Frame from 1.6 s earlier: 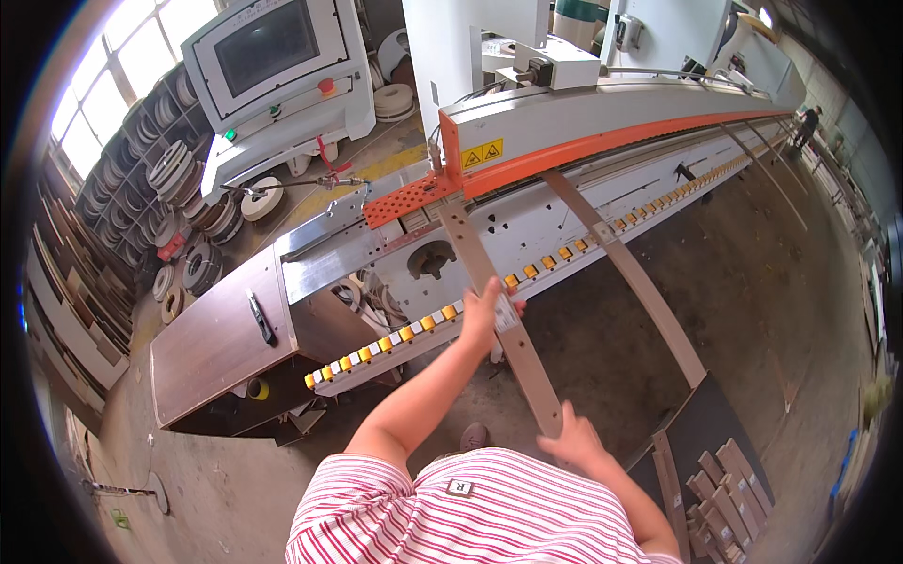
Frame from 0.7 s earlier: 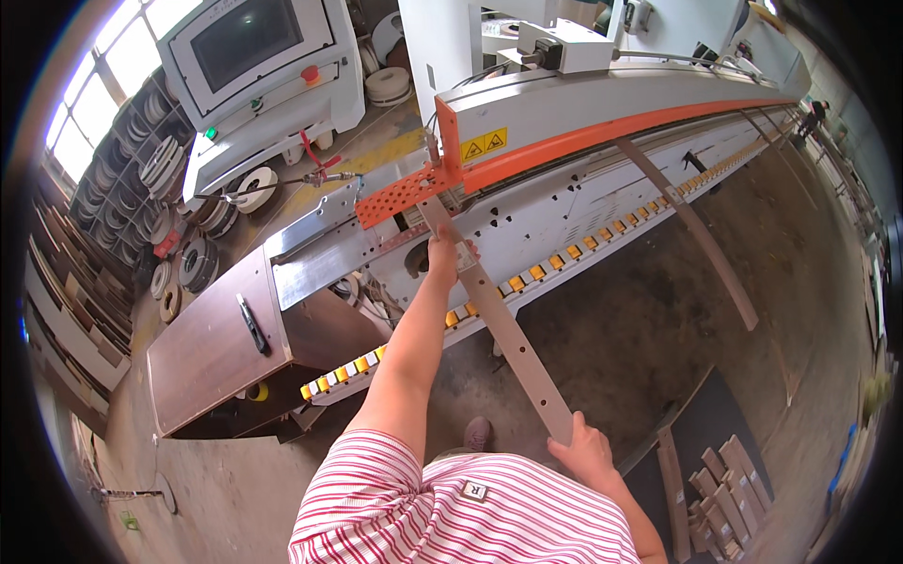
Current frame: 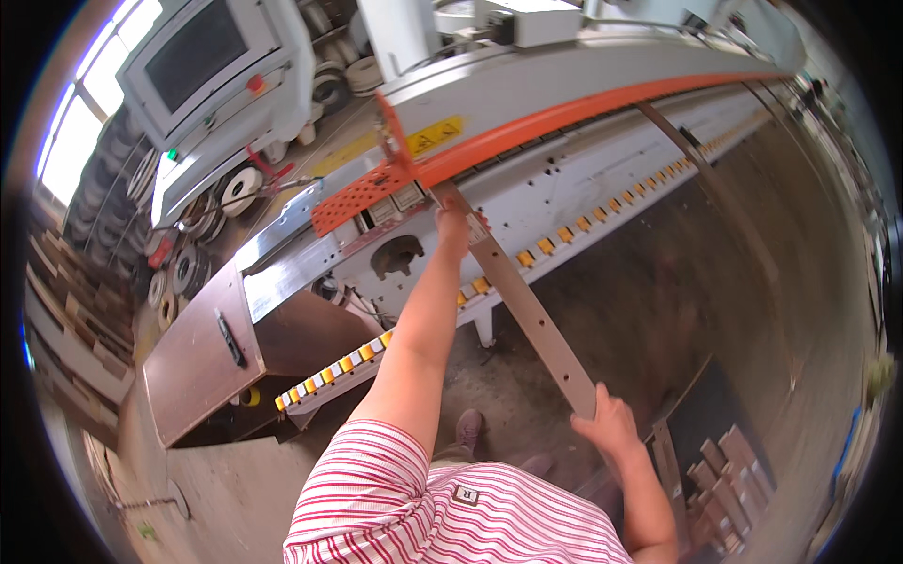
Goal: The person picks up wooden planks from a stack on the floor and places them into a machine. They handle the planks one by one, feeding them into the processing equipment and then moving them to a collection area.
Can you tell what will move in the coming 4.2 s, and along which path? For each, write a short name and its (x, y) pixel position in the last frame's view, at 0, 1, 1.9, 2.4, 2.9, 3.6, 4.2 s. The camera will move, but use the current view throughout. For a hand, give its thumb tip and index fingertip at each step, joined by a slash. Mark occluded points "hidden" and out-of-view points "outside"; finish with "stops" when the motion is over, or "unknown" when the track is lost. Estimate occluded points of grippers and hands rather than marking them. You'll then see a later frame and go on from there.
long wooden plank with drilled holes: (519, 299) (760, 110) stops
long narrow wooden plank with drilled holes: (659, 477) (659, 477) (653, 486) (655, 484) (632, 466) (433, 383) (393, 350)
long wooden plank with a central label: (670, 475) (670, 475) (661, 478) (653, 474) (630, 435) (543, 435) (512, 424)
left hand: (444, 194)/(460, 207) (448, 441)/(445, 436) (508, 452)/(500, 454) (545, 460)/(539, 455) (587, 414)/(581, 406) (413, 277)/(405, 276) (373, 237)/(378, 241)
right hand: (576, 418)/(598, 387) (638, 471)/(651, 460) (629, 477)/(653, 458) (618, 478)/(639, 456) (604, 463)/(621, 437) (546, 497)/(575, 455) (525, 482)/(554, 444)

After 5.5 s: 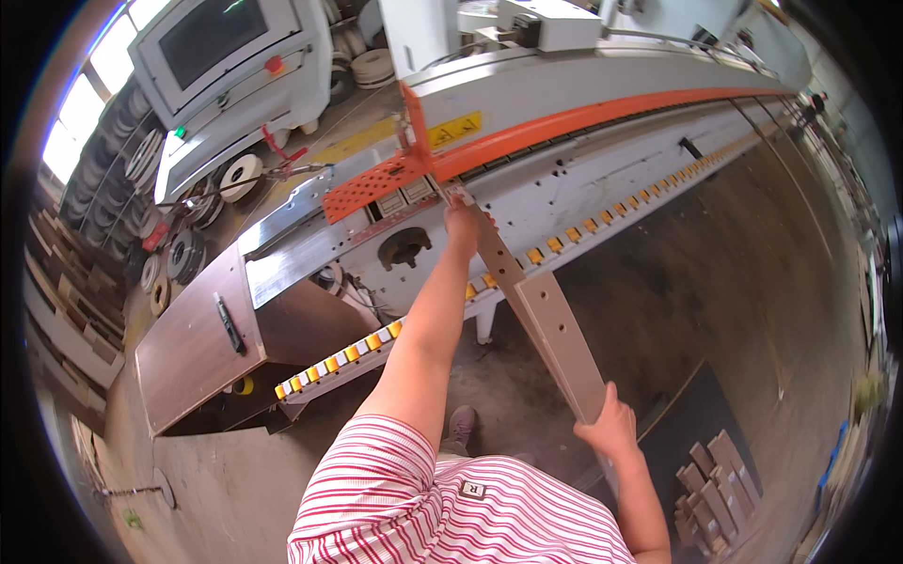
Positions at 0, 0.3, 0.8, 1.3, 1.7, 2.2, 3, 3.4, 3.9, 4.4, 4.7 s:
long narrow wooden plank with drilled holes: (511, 285) (541, 251) (718, 173) stops
long wooden plank with a central label: (567, 355) (588, 336) (491, 335) (474, 312) (482, 323) (520, 307) (649, 289) (649, 289) (649, 289) (691, 224) (709, 214)
left hand: (453, 193)/(467, 205) (492, 240)/(497, 240) (429, 244)/(431, 250) (415, 215)/(419, 231) (415, 213)/(416, 229) (445, 197)/(443, 211) (531, 427)/(544, 413) (565, 428)/(568, 418) (691, 391)/(686, 386) (736, 292)/(739, 276) (756, 288)/(754, 278)
right hand: (579, 422)/(602, 390) (597, 409)/(631, 378) (547, 461)/(571, 434) (516, 444)/(544, 420) (525, 440)/(552, 413) (560, 417)/(585, 383) (529, 522)/(532, 526) (586, 502)/(581, 507) (641, 439)/(639, 442) (681, 402)/(677, 409) (682, 413)/(675, 424)

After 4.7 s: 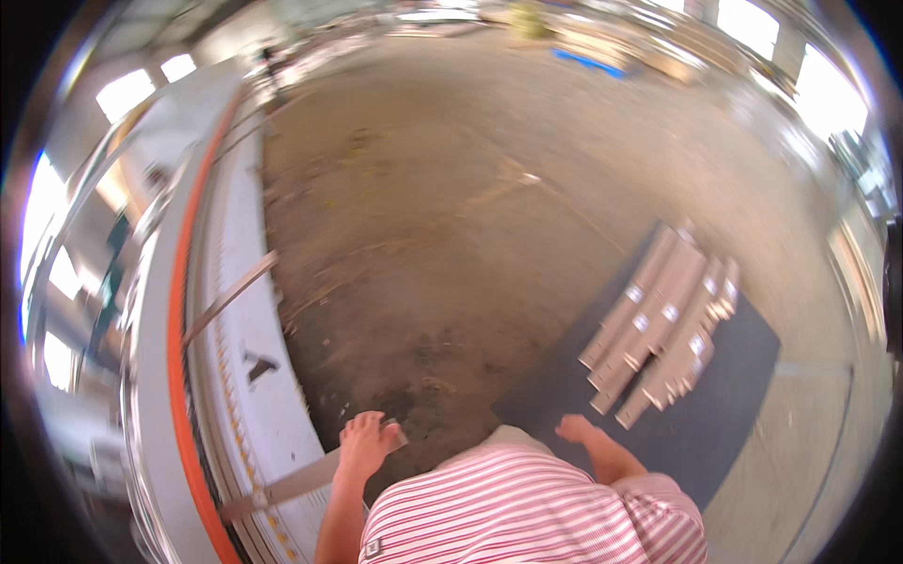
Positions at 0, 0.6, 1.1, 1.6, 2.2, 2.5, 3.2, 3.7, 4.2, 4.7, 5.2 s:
stack of long wooden planks: (659, 324) (659, 324) (659, 324) (659, 324) (659, 324) (659, 324) (662, 306) (663, 314) (656, 308) (640, 307) (629, 307)
short wooden plank with a label: hidden (698, 366) (698, 366) (698, 366) (698, 366) (698, 366) (681, 363) (677, 371) (668, 368) (666, 368) (648, 380)
left hand: (394, 428)/(381, 416) (477, 309)/(474, 308) (500, 252)/(494, 255) (582, 252)/(576, 257) (637, 264)/(622, 265) (651, 266)/(638, 259) (668, 264)/(659, 262) (662, 270)/(656, 267) (655, 268)/(650, 264) (647, 265)/(643, 262) (624, 272)/(621, 274)
right hand: (553, 429)/(565, 431) (556, 415)/(559, 425) (543, 390)/(534, 405) (518, 418)/(499, 426) (665, 394)/(660, 407) (698, 373)/(694, 390) (675, 362)/(669, 379) (673, 367)/(671, 384) (666, 365)/(668, 379) (667, 362)/(668, 371) (645, 379)/(657, 388)

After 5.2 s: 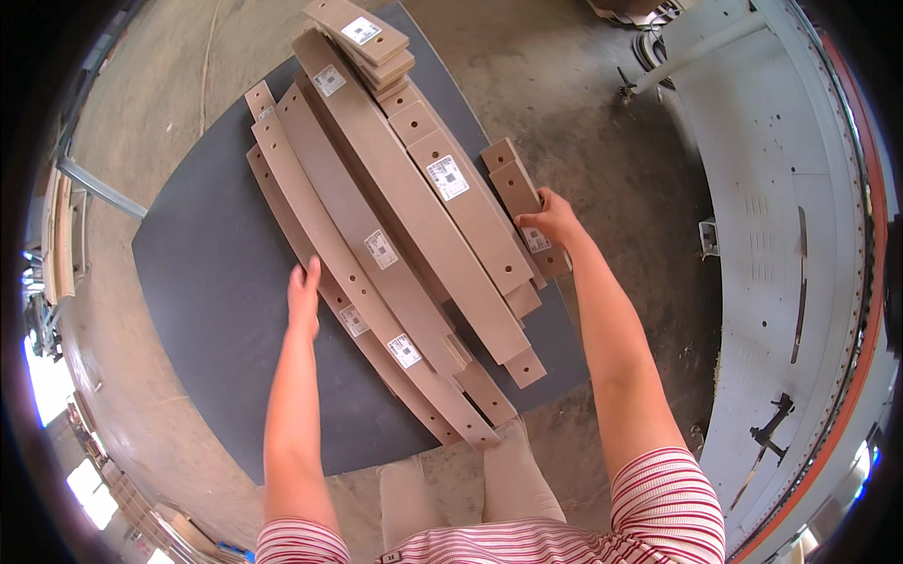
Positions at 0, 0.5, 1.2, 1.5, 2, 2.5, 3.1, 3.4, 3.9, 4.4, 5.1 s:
short wooden plank with a label: (511, 190) (613, 403) (677, 372) (670, 338) (717, 219) outside outside outside (722, 36) (716, 54) (743, 110)
short wooden plank with a label: (529, 219) (634, 425) (739, 475) (812, 421) (888, 272) hidden hidden hidden hidden hidden (829, 81)
left hand: (314, 259)/(318, 260) (409, 507)/(393, 495) (413, 558)/(404, 545) (611, 493)/(610, 465) (808, 322)/(815, 251) unknown
right hand: (518, 221)/(530, 199) (629, 418)/(628, 409) (737, 443)/(722, 443) (793, 386)/(769, 400) (858, 254)/(836, 270) unknown

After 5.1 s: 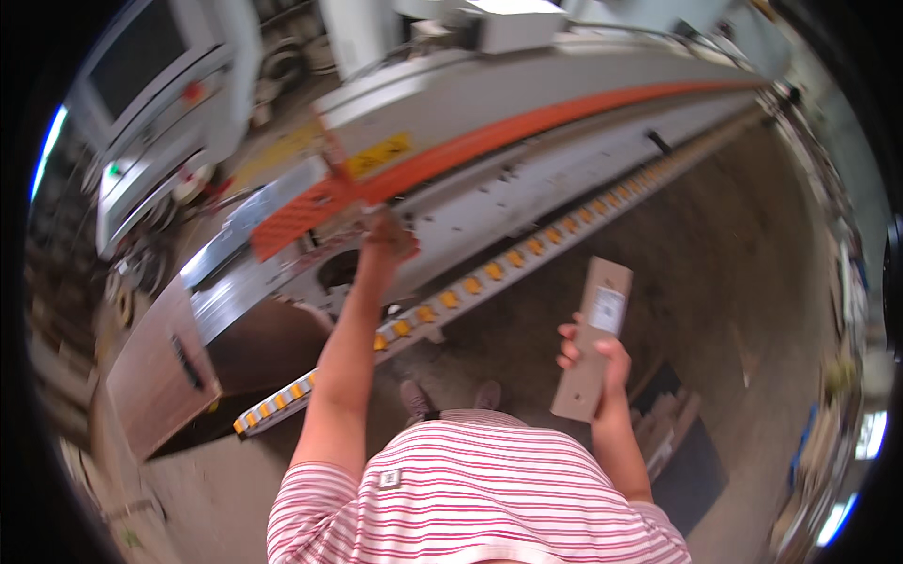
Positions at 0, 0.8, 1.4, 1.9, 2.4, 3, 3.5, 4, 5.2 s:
short wooden plank with a label: (385, 228) (671, 96) (671, 96) (671, 96) (671, 96) (671, 96) (671, 96) (671, 96) hidden
short wooden plank with a label: (593, 340) (451, 328) (315, 314) (298, 290) (303, 277) (373, 239) (415, 201) (664, 117) (664, 117)
short wooden plank with a label: hidden hidden hidden hidden hidden hidden hidden (586, 528) (669, 527)
left hand: (378, 218)/(398, 225) (446, 350)/(466, 340) (329, 300)/(343, 294) (311, 276)/(328, 272) (312, 267)/(333, 271) (370, 229)/(386, 235) (401, 184)/(408, 179) (461, 329)/(465, 314) (597, 449)/(600, 431)
right hand: (607, 344)/(577, 316) (455, 325)/(434, 324) (470, 333)/(462, 337) (485, 341)/(477, 343) (488, 332)/(482, 334) (526, 334)/(519, 334) (529, 413)/(524, 413) (546, 497)/(569, 504) (645, 465)/(654, 443)

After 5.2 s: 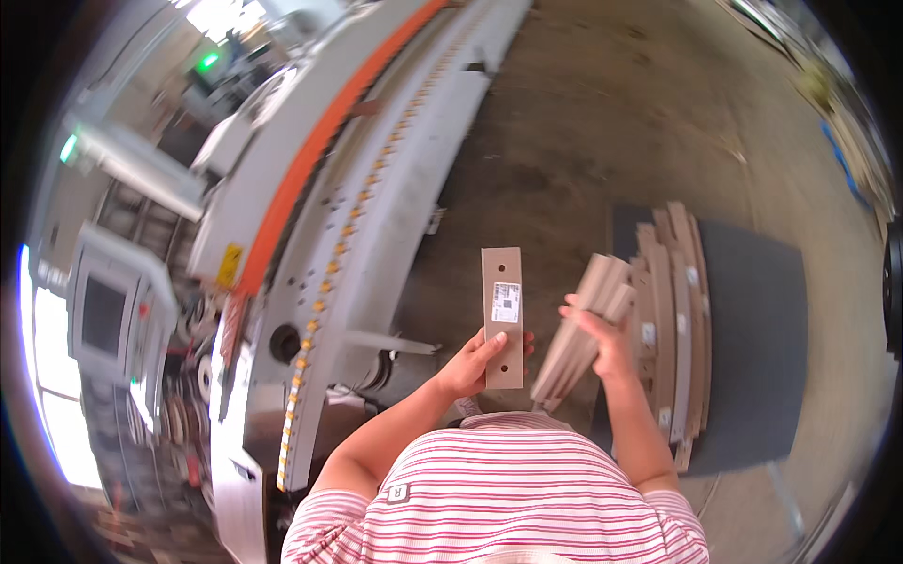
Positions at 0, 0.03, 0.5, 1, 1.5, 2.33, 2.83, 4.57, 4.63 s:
short wooden plank with a label: (502, 319) (462, 322) (224, 375) (232, 348) (236, 327) (239, 253) stops
short wooden plank with a label: (571, 324) (569, 323) (521, 336) (515, 331) (509, 319) (455, 313) (309, 347) (278, 294) (292, 275)
bundle of short wooden planks: (587, 338) (586, 337) (538, 339) (530, 336) (523, 322) (469, 321) (489, 320) (505, 322) (518, 336)
left hand: (506, 335)/(517, 323) (484, 332)/(498, 321) (282, 355)/(291, 348) (275, 340)/(286, 333) (275, 330)/(292, 324) (437, 342)/(436, 304) (319, 355)/(327, 341) (295, 273)/(307, 276) (312, 269)/(314, 270)
right hand: (583, 318)/(585, 294) (581, 316)/(585, 289) (520, 321)/(540, 286) (510, 319)/(532, 288) (505, 309)/(528, 276) (445, 305)/(470, 276) (469, 296)/(493, 271) (503, 319)/(527, 292) (501, 319)/(526, 294)

